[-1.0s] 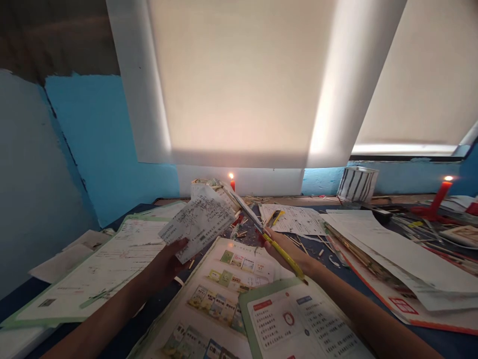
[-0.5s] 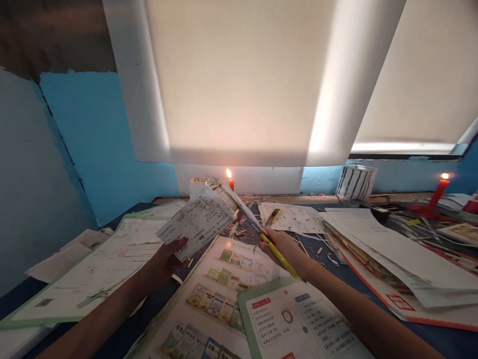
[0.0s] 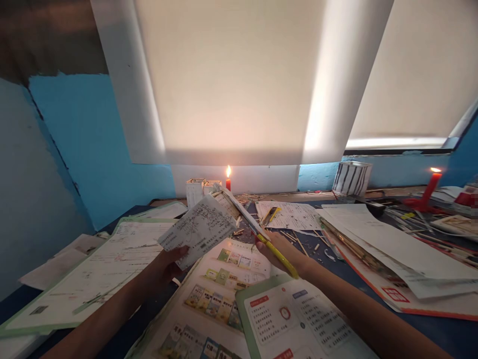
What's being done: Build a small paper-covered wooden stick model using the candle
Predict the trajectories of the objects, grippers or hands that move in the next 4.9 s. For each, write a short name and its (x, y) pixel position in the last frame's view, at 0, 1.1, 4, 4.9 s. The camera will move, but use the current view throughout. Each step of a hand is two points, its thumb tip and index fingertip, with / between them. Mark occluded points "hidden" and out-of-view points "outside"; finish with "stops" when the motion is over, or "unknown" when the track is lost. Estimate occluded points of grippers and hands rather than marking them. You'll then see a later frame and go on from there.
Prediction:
paper-covered stick box model: (199, 228) (193, 224) stops
left hand: (191, 249)/(190, 229) (185, 239)/(188, 239) (186, 240)/(189, 231) (183, 237)/(188, 235)

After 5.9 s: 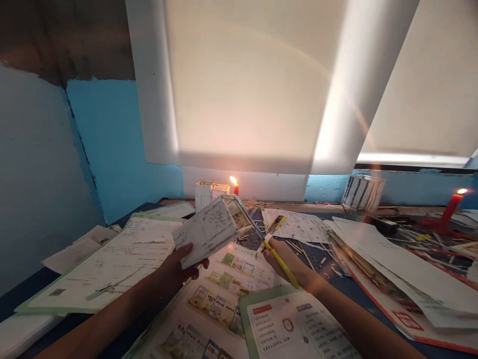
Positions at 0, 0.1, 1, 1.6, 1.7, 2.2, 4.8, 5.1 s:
paper-covered stick box model: (211, 229) (211, 230) (202, 215) (201, 224) (201, 224) (200, 225) (204, 232) (209, 238)
left hand: (197, 244)/(206, 249) (194, 243)/(207, 251) (187, 230)/(206, 236) (190, 234)/(190, 225) (191, 234)/(192, 225) (191, 234)/(190, 225) (190, 229)/(209, 233) (194, 234)/(212, 237)

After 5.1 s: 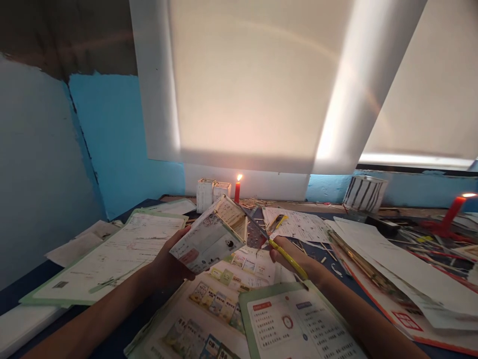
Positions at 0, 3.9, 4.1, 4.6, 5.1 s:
paper-covered stick box model: (210, 234) (181, 204) (180, 206) (183, 215) (226, 235)
yellow-handled scissors: (271, 242) hidden (291, 234) (297, 251) (298, 255)
left hand: (195, 230)/(213, 234) (162, 220)/(178, 214) (172, 223)/(182, 214) (175, 223)/(184, 219) (214, 253)/(208, 238)

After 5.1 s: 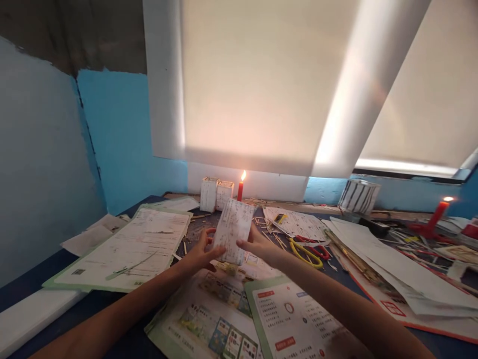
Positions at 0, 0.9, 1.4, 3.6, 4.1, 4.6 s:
paper-covered stick box model: (233, 230) (245, 217) (291, 186) (228, 239) (173, 187) (187, 194)
left hand: (222, 246)/(215, 232) (225, 282)/(214, 290) unknown
right hand: (236, 241)/(237, 218) (254, 213)/(244, 214) (307, 185)/(291, 175) (239, 244)/(240, 210) (275, 259)/(277, 231) (272, 276)/(261, 246)

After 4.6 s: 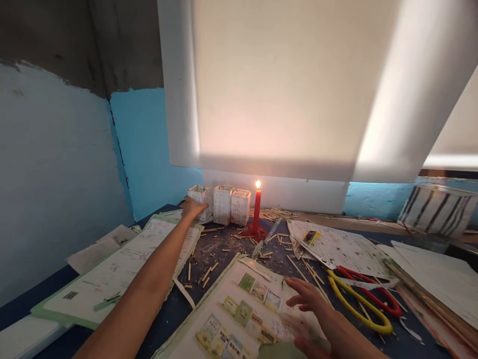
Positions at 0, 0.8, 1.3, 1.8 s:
right hand: (304, 337)/(285, 284) (306, 345)/(280, 289) (309, 338)/(287, 292) (307, 347)/(289, 305)

